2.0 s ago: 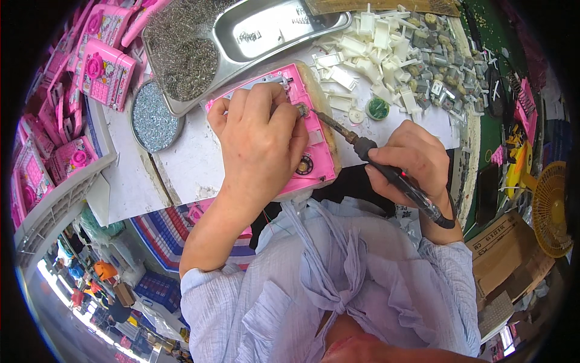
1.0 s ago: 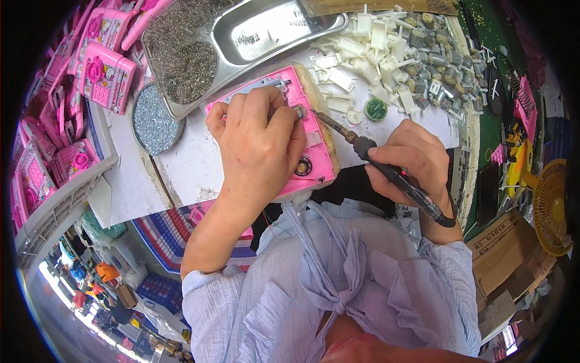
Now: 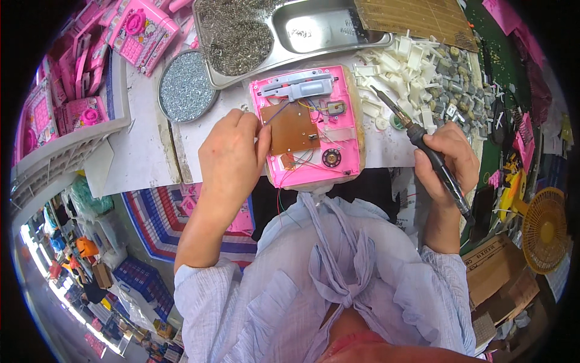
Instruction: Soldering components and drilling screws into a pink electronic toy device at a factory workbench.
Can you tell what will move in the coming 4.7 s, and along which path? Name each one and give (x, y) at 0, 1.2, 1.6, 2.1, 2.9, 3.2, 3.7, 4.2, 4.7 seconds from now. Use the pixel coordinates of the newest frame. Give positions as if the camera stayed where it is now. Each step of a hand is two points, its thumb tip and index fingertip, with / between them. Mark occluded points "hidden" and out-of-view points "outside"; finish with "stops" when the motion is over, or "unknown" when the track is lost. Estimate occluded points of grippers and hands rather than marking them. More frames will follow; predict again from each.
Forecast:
black soldering iron: (428, 151) (411, 148) (401, 139) (401, 140) (342, 80) (344, 75) (351, 72) (344, 111) (392, 144)
left hand: (265, 129)/(253, 129) (309, 130)/(310, 118) (297, 112)/(293, 94) (312, 109)/(312, 100) (308, 114)/(294, 93) (307, 110)/(300, 103) (309, 98)/(308, 94) (305, 106)/(296, 103) (303, 104)/(295, 105)
right hand: (416, 148)/(429, 135) (398, 148)/(413, 134) (388, 140)/(403, 124) (387, 141)/(402, 124) (313, 92)/(301, 45) (311, 94)/(307, 42) (318, 88)/(314, 37) (329, 120)/(317, 89) (378, 148)/(390, 125)

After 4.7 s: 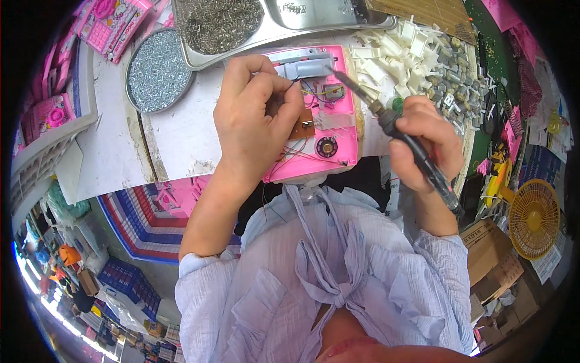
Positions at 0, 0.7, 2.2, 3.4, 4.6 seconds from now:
black soldering iron: (401, 136) (376, 140) (400, 131) (384, 115) (379, 141)
right hand: (383, 139)/(401, 115) (356, 137)/(365, 123) (384, 129)/(400, 113) (357, 140)/(375, 106) (362, 135)/(373, 122)

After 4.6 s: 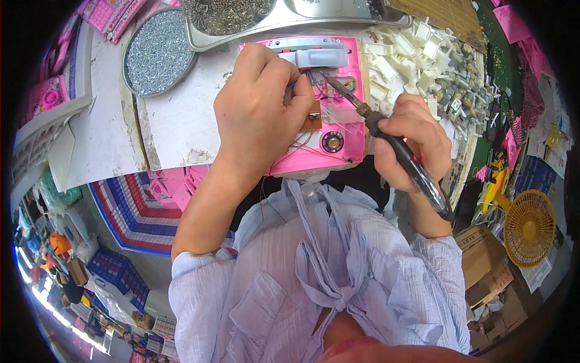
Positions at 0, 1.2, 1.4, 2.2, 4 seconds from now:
right hand: (372, 132)/(386, 119) (362, 126)/(373, 113) (364, 126)/(375, 110) (378, 133)/(391, 111) (368, 123)/(378, 106)

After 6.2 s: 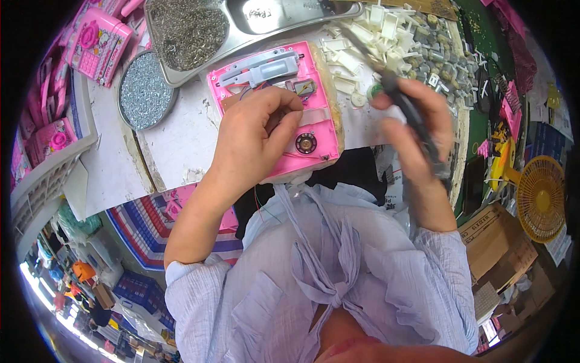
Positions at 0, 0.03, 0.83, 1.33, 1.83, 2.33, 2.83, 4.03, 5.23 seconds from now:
black soldering iron: (401, 102) (391, 101) (402, 106) (383, 156) (379, 155) (394, 154) (389, 154) (421, 157) (519, 122)
left hand: (296, 115)/(294, 109) (296, 114)/(294, 109) (300, 129)/(297, 119) (298, 131)/(296, 125) (297, 133)/(296, 126) (296, 136)/(300, 126) (293, 141)/(300, 130) (279, 150)/(294, 133) (267, 140)/(279, 128)
right hand: (375, 121)/(391, 80) (364, 120)/(380, 77) (385, 118)/(405, 89) (370, 164)/(373, 149) (367, 163)/(367, 148) (382, 162)/(386, 142) (373, 163)/(373, 146) (406, 155)/(410, 133) (518, 105)/(511, 104)

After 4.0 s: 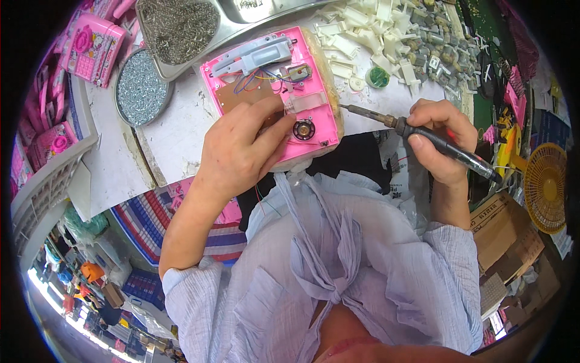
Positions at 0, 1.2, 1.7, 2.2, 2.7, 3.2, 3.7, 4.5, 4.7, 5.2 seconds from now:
black soldering iron: (421, 135) (524, 106) (512, 78) (512, 78) (512, 78) (512, 78) hidden hidden hidden hidden
open pink electronic toy: (272, 98) (272, 98) (272, 98) (272, 98) (272, 98) (270, 102) (270, 103) (261, 87) stops
left hand: (276, 139)/(291, 120) (265, 129)/(275, 116) (276, 125)/(288, 112) (278, 130)/(285, 112) (276, 128)/(289, 114) (283, 87)/(286, 69) (287, 82)/(285, 73) (302, 78)/(311, 65) (293, 76)/(297, 59) (299, 62)/(298, 48)
right hand: (408, 138)/(411, 115) (522, 89)/(515, 88) (299, 137)/(315, 128) (303, 131)/(316, 128) (307, 136)/(316, 127) (306, 72)/(326, 66) (310, 80)/(321, 74) unknown

